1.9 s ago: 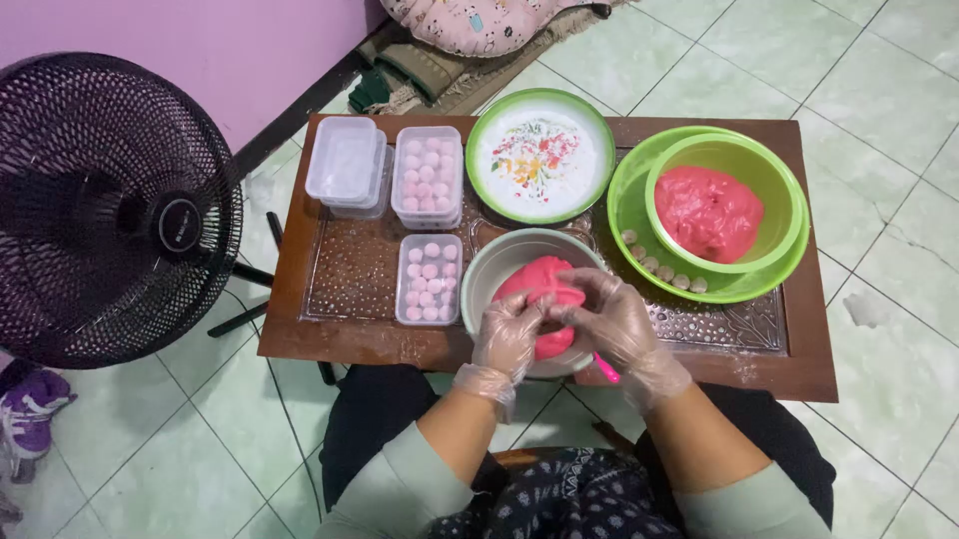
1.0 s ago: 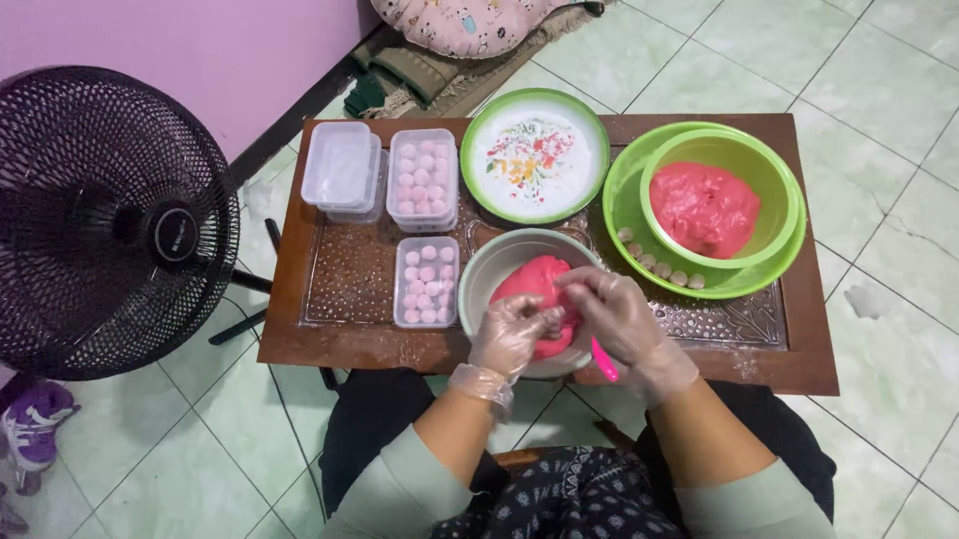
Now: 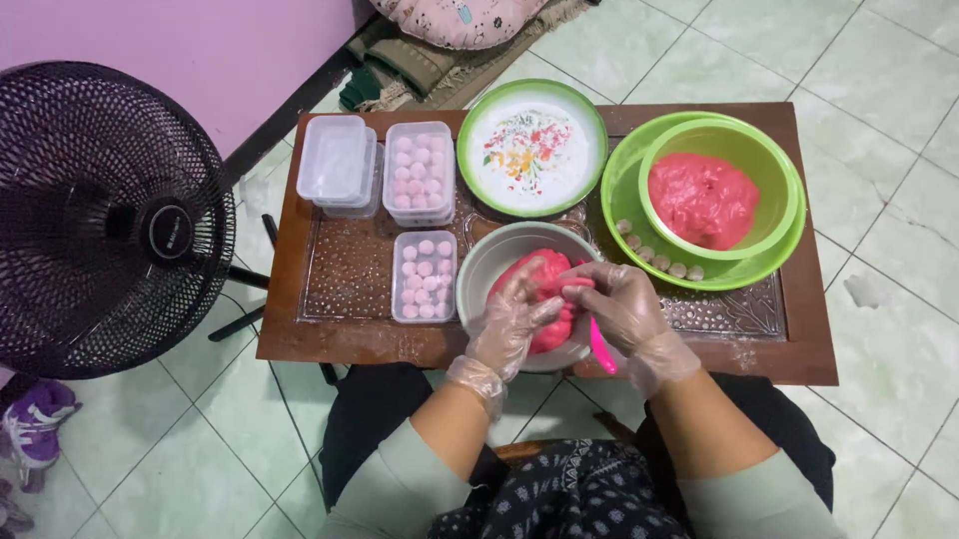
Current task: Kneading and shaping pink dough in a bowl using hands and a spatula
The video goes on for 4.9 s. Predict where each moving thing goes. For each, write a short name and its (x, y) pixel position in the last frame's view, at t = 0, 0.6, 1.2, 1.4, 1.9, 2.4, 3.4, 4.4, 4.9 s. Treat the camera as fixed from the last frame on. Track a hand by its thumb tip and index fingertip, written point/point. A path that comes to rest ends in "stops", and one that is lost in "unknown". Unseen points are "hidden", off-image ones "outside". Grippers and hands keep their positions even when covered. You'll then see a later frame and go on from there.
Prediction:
small piece of pink dough: (572, 284) (552, 285) (561, 274) (571, 282) (547, 289) (547, 287) (548, 288) (562, 290) (555, 282)
left hand: (562, 301)/(542, 255) (535, 290)/(526, 287) (523, 280)/(525, 282) (555, 282)/(557, 278) (543, 283)/(543, 279) (558, 297)/(549, 283) (542, 278)/(541, 275) (542, 289)/(546, 292) (519, 281)/(521, 281)
right hand: (559, 292)/(557, 275) (578, 282)/(576, 270) (605, 252)/(608, 248) (561, 281)/(574, 271) (539, 308)/(547, 273) (549, 294)/(544, 279) (539, 303)/(541, 278) (566, 282)/(567, 270) (596, 268)/(590, 264)

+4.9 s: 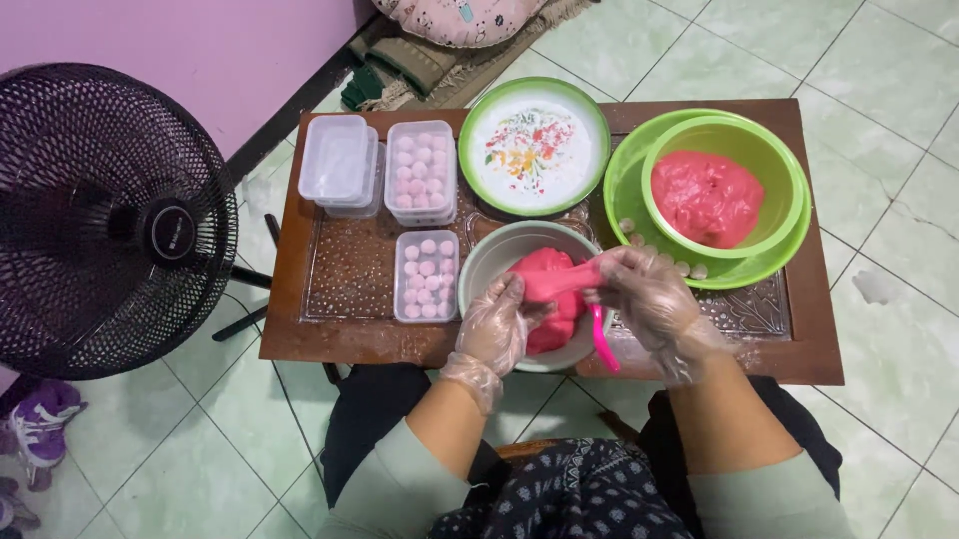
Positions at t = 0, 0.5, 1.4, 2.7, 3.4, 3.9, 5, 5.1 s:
small piece of pink dough: (557, 281) (565, 290) (565, 294) (576, 295) (555, 290) (563, 287) (561, 303) (564, 301)
left hand: (521, 280)/(523, 281) (553, 287)/(555, 293) (584, 320)/(566, 272) (577, 323)/(562, 281) (559, 294)/(550, 292) (524, 288)/(541, 283) (573, 316)/(567, 289) (566, 309)/(559, 295)
right hand: (598, 267)/(592, 263) (570, 275)/(585, 256) (557, 295)/(557, 283) (587, 256)/(583, 264) (552, 306)/(557, 283) (579, 275)/(579, 261) (558, 300)/(551, 288) (570, 285)/(564, 281)

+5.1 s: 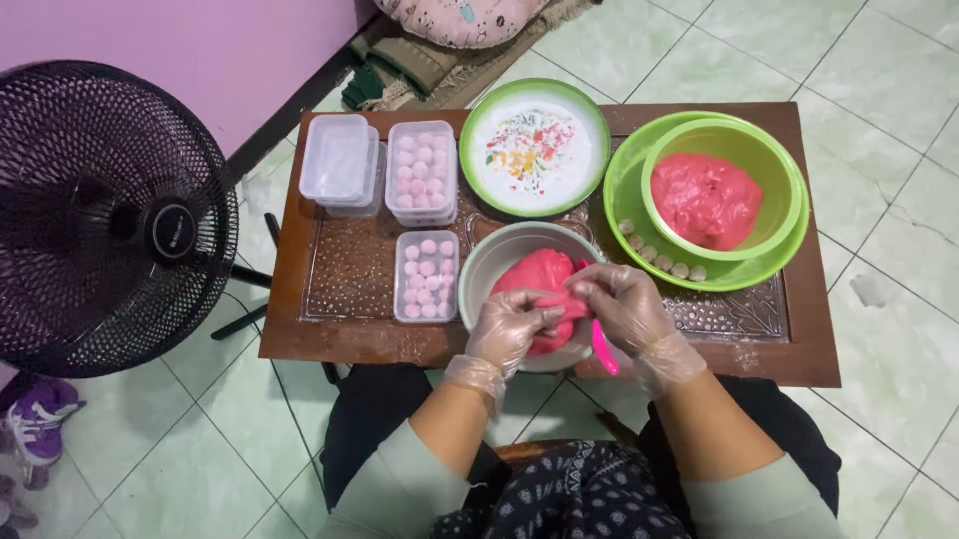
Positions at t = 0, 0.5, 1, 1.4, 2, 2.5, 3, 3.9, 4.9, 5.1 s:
small piece of pink dough: (563, 302) (571, 284) (538, 285) (564, 286) (554, 306) (562, 296) (562, 284) (558, 296) (564, 301) (555, 301)
left hand: (565, 310)/(558, 297) (544, 301)/(542, 292) (535, 290)/(530, 279) (552, 296)/(547, 289) (551, 293)/(544, 281) (560, 305)/(557, 295) (540, 298)/(549, 278) (548, 292)/(554, 293) (555, 294)/(561, 299) (550, 293)/(554, 296)
right hand: (569, 286)/(563, 283) (577, 287)/(587, 272) (551, 302)/(545, 289) (568, 298)/(562, 279) (552, 325)/(553, 296) (556, 300)/(545, 288) (566, 296)/(563, 279) (554, 327)/(550, 256) (561, 313)/(550, 283) (546, 333)/(536, 265)

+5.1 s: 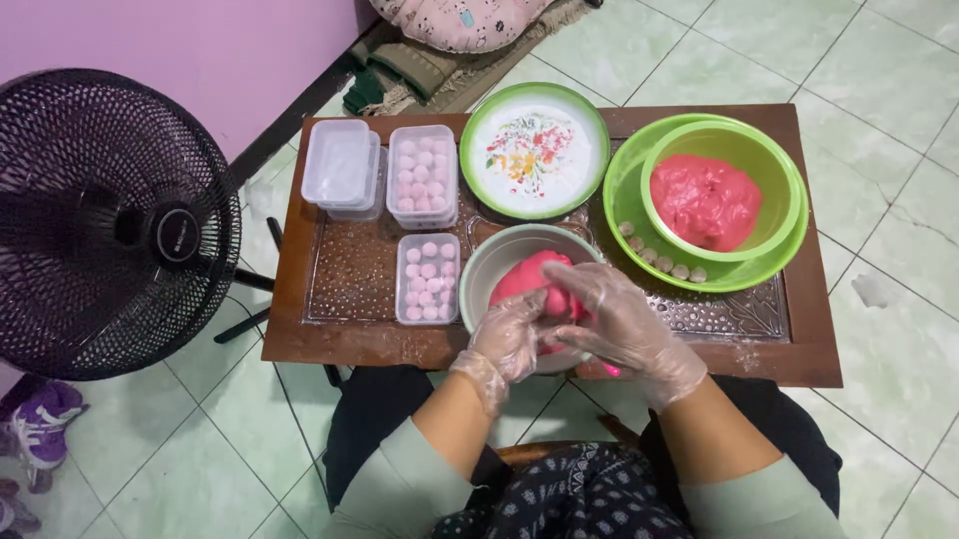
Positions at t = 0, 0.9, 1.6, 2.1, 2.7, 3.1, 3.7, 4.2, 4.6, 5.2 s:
small piece of pink dough: (556, 302) (518, 327) hidden hidden hidden hidden (551, 302) (542, 299) (553, 306) (548, 313)
left hand: (551, 295)/(556, 297) (483, 267)/(532, 250) (508, 323)/(528, 266) (473, 331)/(510, 264) (535, 283)/(583, 281) (556, 299)/(560, 294) (546, 290)/(551, 284) (535, 284)/(547, 272) (550, 284)/(545, 284) (548, 299)/(543, 295)
right hand: (547, 334)/(537, 266) (521, 342)/(501, 298) (514, 342)/(513, 264) (519, 373)/(508, 276) (541, 274)/(522, 242) (637, 266)/(568, 223) (530, 347)/(529, 274) (550, 314)/(555, 262) (542, 316)/(541, 288) (554, 299)/(547, 309)

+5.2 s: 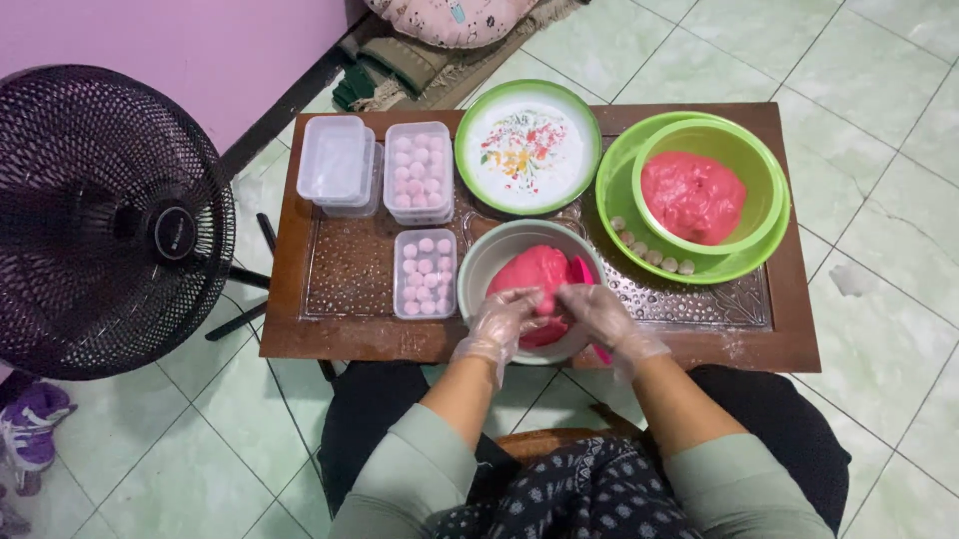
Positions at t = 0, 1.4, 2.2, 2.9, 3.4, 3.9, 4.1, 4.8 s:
large smooth lump of pink dough: (530, 286) (530, 286) (494, 312) (472, 325) (495, 317) (501, 298) (493, 297) (485, 265)
pink plastic spatula: (586, 283) (586, 283) (582, 297) (550, 279) (568, 311) (559, 304) (555, 320) (549, 283)
left hand: (546, 289)/(541, 285) (534, 309)/(520, 293) (493, 318)/(504, 306) (466, 306)/(447, 293) (463, 302)/(458, 304) (463, 291)/(458, 282) stops
right hand: (554, 288)/(546, 298) (553, 305)/(555, 294) (583, 341)/(595, 343) (587, 290)/(588, 305) (589, 311)/(596, 330) (595, 319)/(596, 331) (580, 338)/(583, 350) (556, 280)/(554, 292)

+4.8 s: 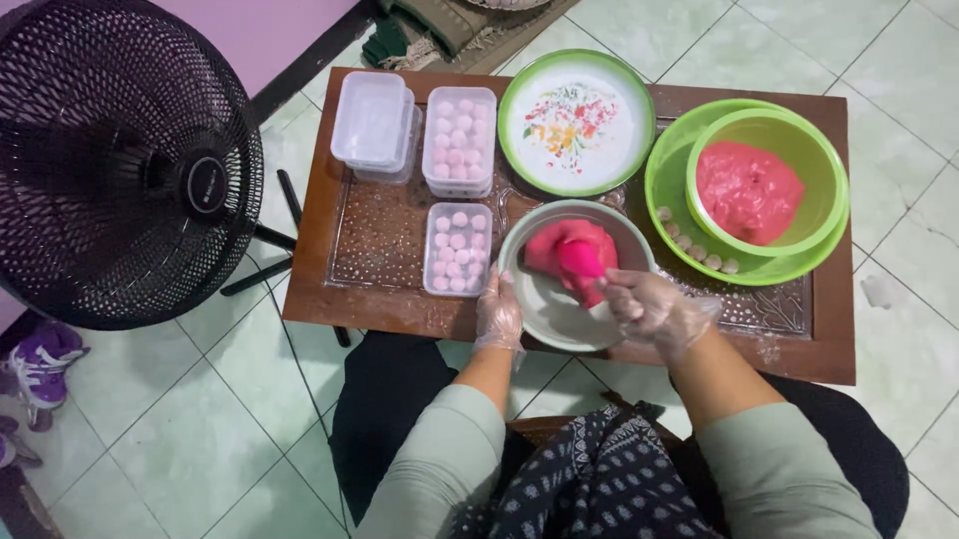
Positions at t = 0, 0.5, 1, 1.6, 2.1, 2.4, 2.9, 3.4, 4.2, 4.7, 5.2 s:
large smooth lump of pink dough: (571, 256) (576, 259) (567, 263) (574, 269) (578, 272) (576, 273) (554, 287) (567, 285) (564, 282) (567, 269) (606, 246)
pink plastic spatula: (598, 273) (607, 307) (595, 266) (635, 265) (619, 279) (624, 238) (611, 311) (606, 273) (604, 311) (589, 315) (639, 285)
left hand: (505, 270)/(500, 261) (508, 267)/(499, 256) (508, 272)/(499, 257) (511, 270)/(501, 256) (514, 276)/(499, 259) (544, 320)/(527, 306) (522, 300)/(510, 299) (529, 294)/(509, 295) (519, 287)/(504, 287) (532, 282)/(518, 281) (532, 281)/(520, 279)
right hand: (605, 270)/(603, 282) (615, 316)/(612, 322) (621, 289)/(625, 306) (655, 285)/(669, 301) (641, 278)/(646, 289) (656, 253)/(658, 263) (635, 342)/(643, 349) (647, 274)/(645, 298) (621, 335)/(632, 338) (596, 309)/(599, 331) (649, 282)/(638, 296)

